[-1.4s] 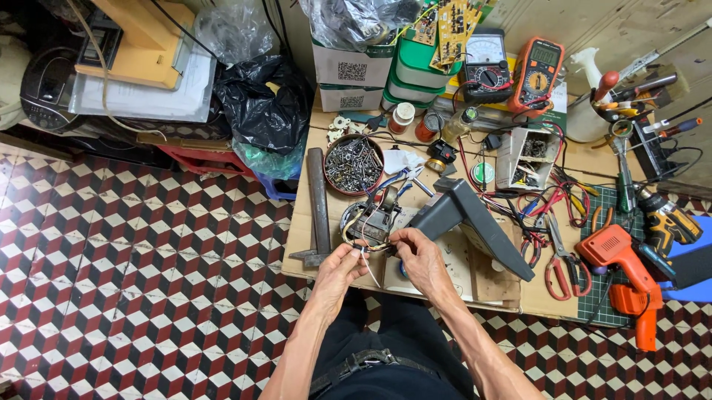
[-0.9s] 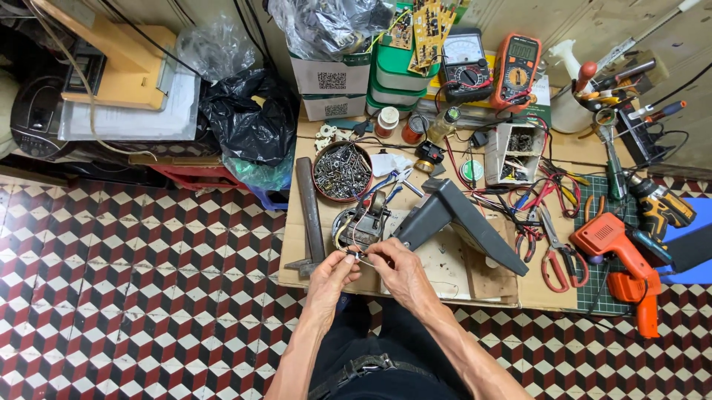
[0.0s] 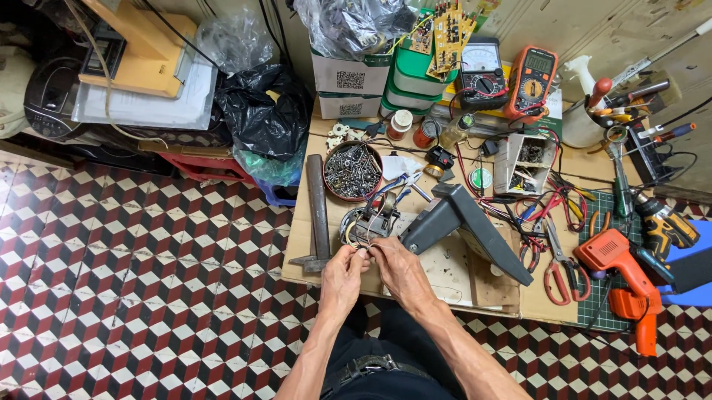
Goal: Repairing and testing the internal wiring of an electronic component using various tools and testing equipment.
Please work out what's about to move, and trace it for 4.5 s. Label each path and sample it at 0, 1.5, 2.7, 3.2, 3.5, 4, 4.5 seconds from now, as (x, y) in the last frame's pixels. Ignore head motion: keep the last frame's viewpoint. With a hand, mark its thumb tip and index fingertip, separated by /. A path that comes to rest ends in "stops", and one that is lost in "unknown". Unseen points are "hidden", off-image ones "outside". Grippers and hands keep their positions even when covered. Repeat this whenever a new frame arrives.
white tissue: (398, 168) (398, 168) (398, 168) (394, 163) (396, 169) (572, 228) (547, 265)
white zip tie: (366, 244) (366, 245) hidden hidden hidden (355, 232) (355, 232)
left hand: (362, 251)/(366, 254) (363, 259)/(367, 264) (397, 134)/(387, 144) (390, 174)/(391, 176) (387, 173)/(388, 175) (564, 244)/(552, 239) (571, 267)/(559, 267)
right hand: (376, 253)/(374, 243) (498, 212)/(447, 197) (579, 255)/(548, 241) (611, 225)/(573, 218) (651, 244)/(603, 230) (701, 202)/(600, 180) (674, 220)/(569, 196)

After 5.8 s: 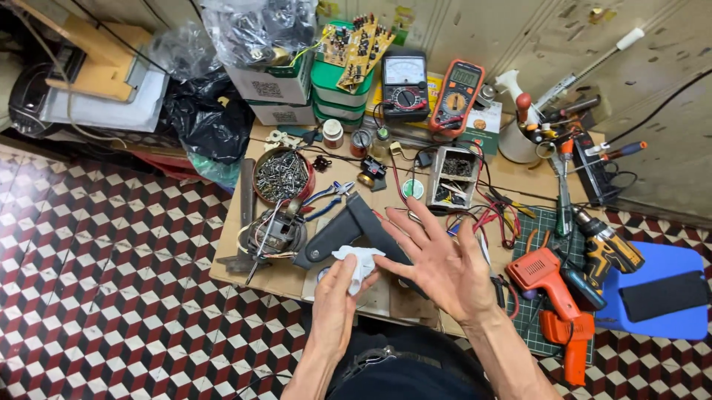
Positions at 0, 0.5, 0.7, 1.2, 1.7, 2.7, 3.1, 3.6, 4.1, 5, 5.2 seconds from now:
white tissue: (358, 264) (387, 284) (400, 272) (404, 190) (397, 250) (369, 235) (416, 219) (402, 219) (429, 216) (333, 165) (333, 165)
thin metal rod tool with loop handle: hidden hidden hidden hidden hidden (532, 209) (475, 213) (462, 218) (489, 222) (389, 235) (347, 250)
left hand: (349, 260)/(368, 257) (409, 299)/(407, 289) (428, 287)/(424, 275) (424, 192)/(414, 195) (415, 253)/(413, 245) (377, 218)/(386, 218) (422, 217)/(436, 211) (402, 222)/(417, 214) (418, 221)/(432, 220) (262, 269)/(256, 261) (261, 253)/(254, 245)
right hand: (471, 220)/(406, 198) (471, 226)/(400, 227) (483, 234)/(428, 230) (511, 202)/(508, 199) (472, 220)/(471, 223) (514, 199)/(512, 199) (470, 217)/(462, 214) (460, 223)/(455, 223) (467, 223)/(461, 216) (365, 245)/(357, 245) (318, 261)/(317, 258)

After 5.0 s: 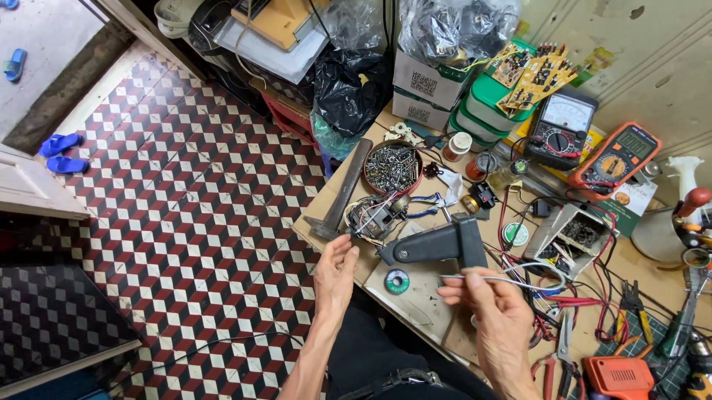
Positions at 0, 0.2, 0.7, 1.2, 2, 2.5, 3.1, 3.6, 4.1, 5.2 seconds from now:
thin metal rod tool with loop handle: (507, 280) (456, 274) (403, 254) (388, 252) (369, 283) (383, 262) (373, 270) stops
white zip tie: (370, 217) (369, 213) (369, 226) (355, 239) (340, 255) (331, 262) (333, 263) (327, 258) stops
left hand: (352, 250)/(346, 240) (355, 235)/(348, 224) (358, 241)/(357, 240) (355, 243)/(358, 242) (348, 242)/(356, 241) (348, 246)/(355, 243) (349, 243)/(350, 233) (347, 244)/(351, 234) (346, 243)/(351, 243) (346, 243)/(351, 244)
right hand: (476, 278)/(464, 273) (423, 271)/(420, 267) (379, 245)/(378, 243) (369, 243)/(367, 242) (346, 271)/(347, 266) (362, 248)/(363, 246) (356, 248)/(360, 247) (356, 249)/(361, 245) stops

